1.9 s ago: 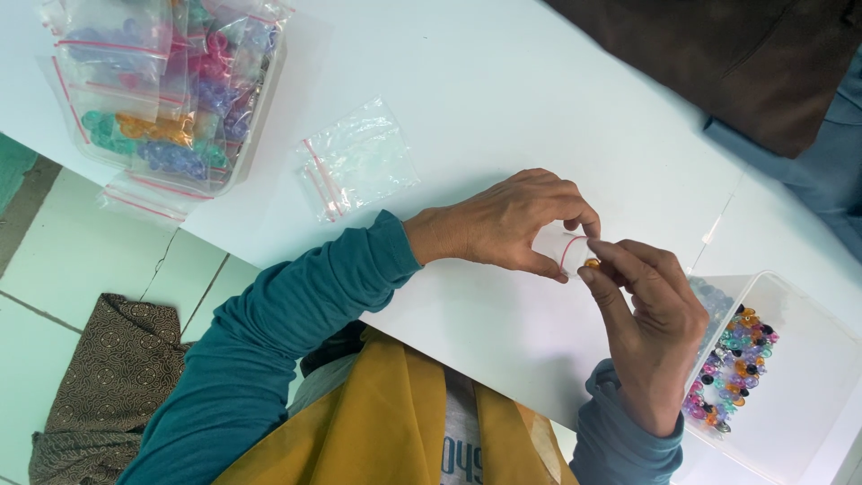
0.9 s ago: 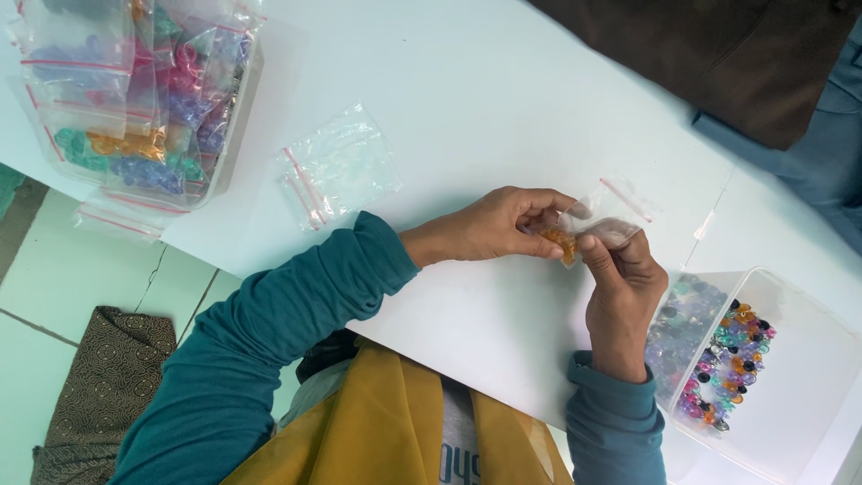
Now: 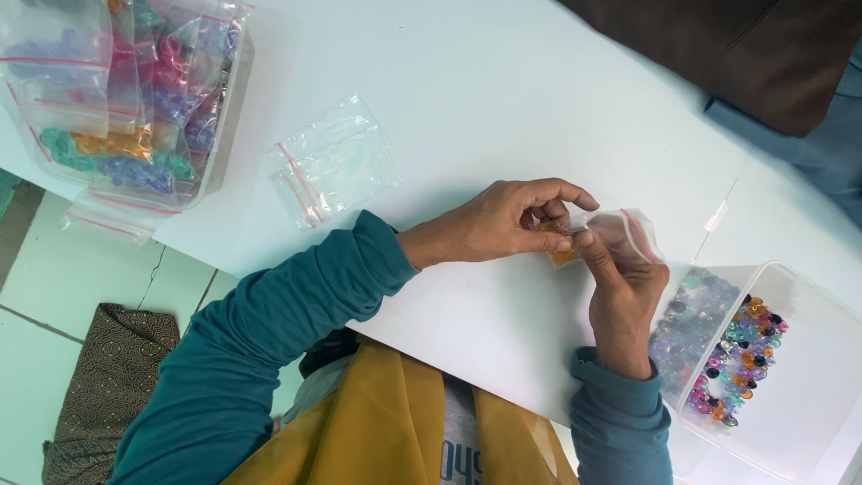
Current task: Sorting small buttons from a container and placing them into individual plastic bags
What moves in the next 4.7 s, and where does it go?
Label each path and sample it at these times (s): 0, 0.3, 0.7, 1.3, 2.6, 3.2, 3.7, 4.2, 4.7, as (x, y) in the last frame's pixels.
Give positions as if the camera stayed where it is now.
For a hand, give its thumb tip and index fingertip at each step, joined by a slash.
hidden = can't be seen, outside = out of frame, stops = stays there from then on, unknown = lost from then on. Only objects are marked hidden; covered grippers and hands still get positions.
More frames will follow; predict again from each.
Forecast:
zip bag of orange buttons: (603, 238) (605, 231) (595, 230) (600, 228) (610, 196) (609, 217) (609, 224) (597, 232) (596, 234)
left hand: (570, 246)/(593, 205) (568, 238)/(594, 216) (563, 225)/(586, 209) (574, 224)/(587, 193) (574, 212)/(562, 214) (574, 216)/(572, 218) (576, 229)/(575, 225) (578, 242)/(574, 246) (574, 245)/(570, 246)
right hand: (573, 229)/(573, 232) (581, 228)/(582, 226) (558, 239)/(567, 234) (576, 235)/(578, 236) (614, 225)/(599, 232) (606, 226)/(608, 225) (607, 231)/(616, 226) (599, 236)/(605, 230) (636, 237)/(632, 225)

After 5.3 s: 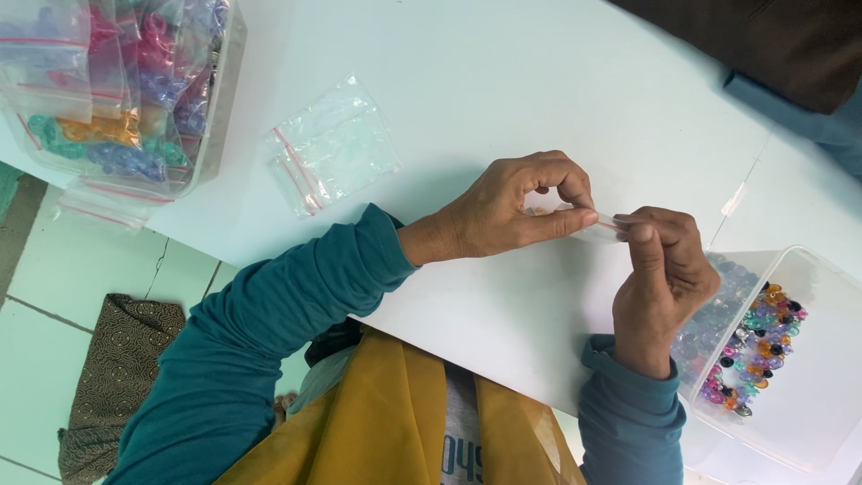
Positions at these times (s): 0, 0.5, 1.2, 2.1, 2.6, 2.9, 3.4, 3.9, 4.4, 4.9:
zip bag of orange buttons: (593, 224) (600, 221) (430, 187) outside outside outside hidden hidden hidden hidden
left hand: (588, 219)/(585, 215) (585, 229)/(576, 223) outside outside outside (674, 273)/(712, 187) (643, 334)/(694, 304) (743, 366)/(704, 345) (732, 360)/(718, 352) (656, 358)/(665, 366)
right hand: (639, 225)/(622, 229) (622, 228)/(615, 230) (494, 153)/(495, 147) outside outside (849, 181)/outside (794, 409)/(835, 351) (739, 425)/(755, 370) (759, 396)/(780, 345) (764, 413)/(748, 384)

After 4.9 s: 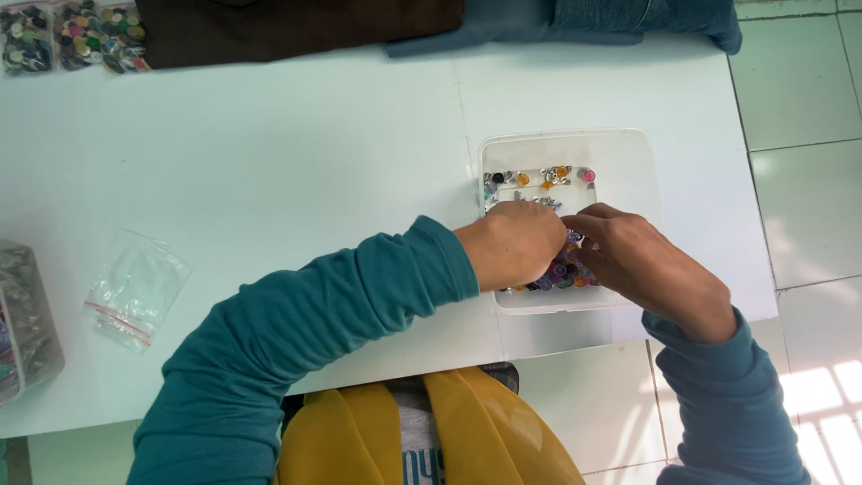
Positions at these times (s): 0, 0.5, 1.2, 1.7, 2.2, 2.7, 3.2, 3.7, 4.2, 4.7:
left hand: (514, 261)/(529, 262) (532, 240)/(538, 244) (519, 264)/(515, 249) (540, 219)/(541, 215) (538, 213)/(547, 193) (536, 205)/(539, 188) (544, 195)/(537, 192) (554, 187)/(543, 197) (555, 192)/(548, 187) (406, 213)/(397, 202)
right hand: (576, 249)/(554, 235) (549, 248)/(549, 228) (559, 284)/(554, 209) (557, 232)/(555, 215) (563, 224)/(561, 204) (564, 224)/(556, 209) (549, 226)/(551, 213) (564, 205)/(568, 193) (562, 197)/(571, 186) (439, 216)/(433, 201)

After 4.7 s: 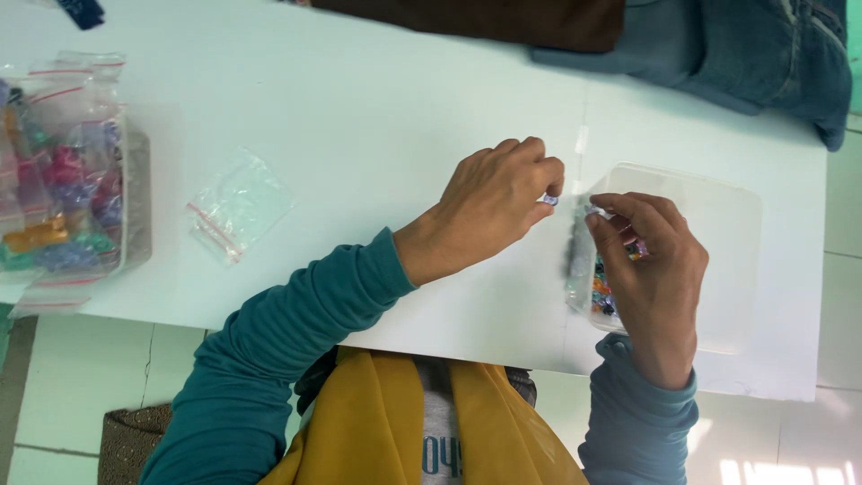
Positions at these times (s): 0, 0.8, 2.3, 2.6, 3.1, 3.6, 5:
purple button: (547, 199) (436, 203) stops
purple button: (599, 212) (461, 204) (454, 206) stops
purple button: hidden hidden hidden hidden hidden (461, 220) (428, 227)
purple button: hidden hidden hidden hidden hidden (517, 242) (450, 233)
left hand: (547, 208)/(545, 195) (426, 207)/(425, 200) (653, 222)/(648, 227) (657, 220)/(649, 225) (667, 216)/(664, 218) (449, 226)/(445, 220) (583, 222)/(604, 245)
right hand: (598, 219)/(598, 204) (458, 215)/(456, 200) (681, 250)/(672, 239) (670, 251)/(665, 246) (681, 239)/(682, 234) (517, 255)/(519, 237) (671, 264)/(668, 252)

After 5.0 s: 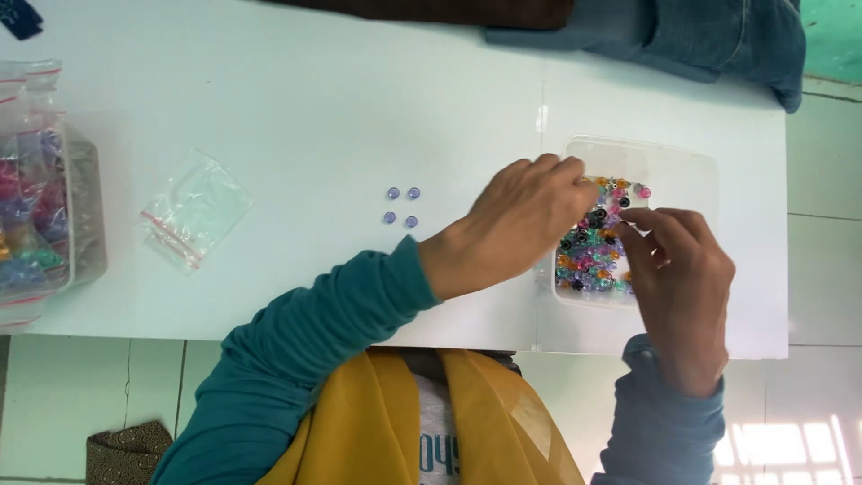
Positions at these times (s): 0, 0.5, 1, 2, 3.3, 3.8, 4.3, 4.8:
left hand: (540, 197)/(561, 218) (597, 204)/(597, 197) (601, 178)/(600, 192) (374, 172)/(376, 174) (603, 183)/(607, 197) (597, 187)/(597, 199) (603, 178)/(606, 194) (589, 179)/(601, 196)
right hand: (627, 231)/(624, 220) (617, 225)/(620, 224) (638, 213)/(626, 200) (418, 175)/(413, 166) (639, 199)/(633, 201) (626, 214)/(628, 210) (632, 197)/(632, 194) (639, 193)/(639, 195)

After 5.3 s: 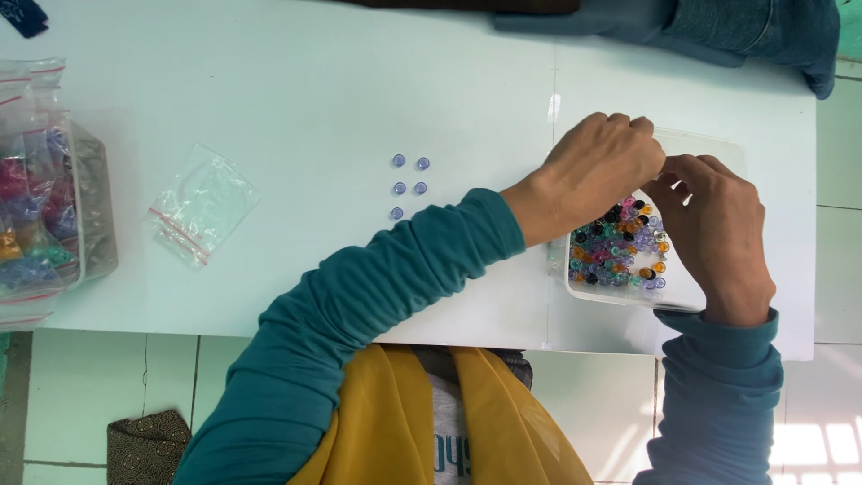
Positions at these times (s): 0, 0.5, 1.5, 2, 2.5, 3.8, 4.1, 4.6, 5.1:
purple button: hidden (437, 117) (411, 133) (401, 140) stops
purple button: hidden (463, 168) (430, 158) (418, 154) stops
left hand: (619, 151)/(624, 175) (429, 121)/(421, 118) (450, 136)/(449, 131) (619, 192)/(631, 212) (620, 236)/(631, 230) (656, 192)/(629, 206) (627, 208)/(629, 213) (645, 190)/(642, 201) (565, 164)/(569, 164)
right hand: (650, 182)/(653, 180) (461, 173)/(454, 166) (464, 166)/(458, 149) (684, 233)/(668, 220) (661, 244)/(672, 260) (644, 230)/(639, 223) (654, 238)/(649, 243) (665, 229)/(664, 240) (587, 194)/(575, 189)

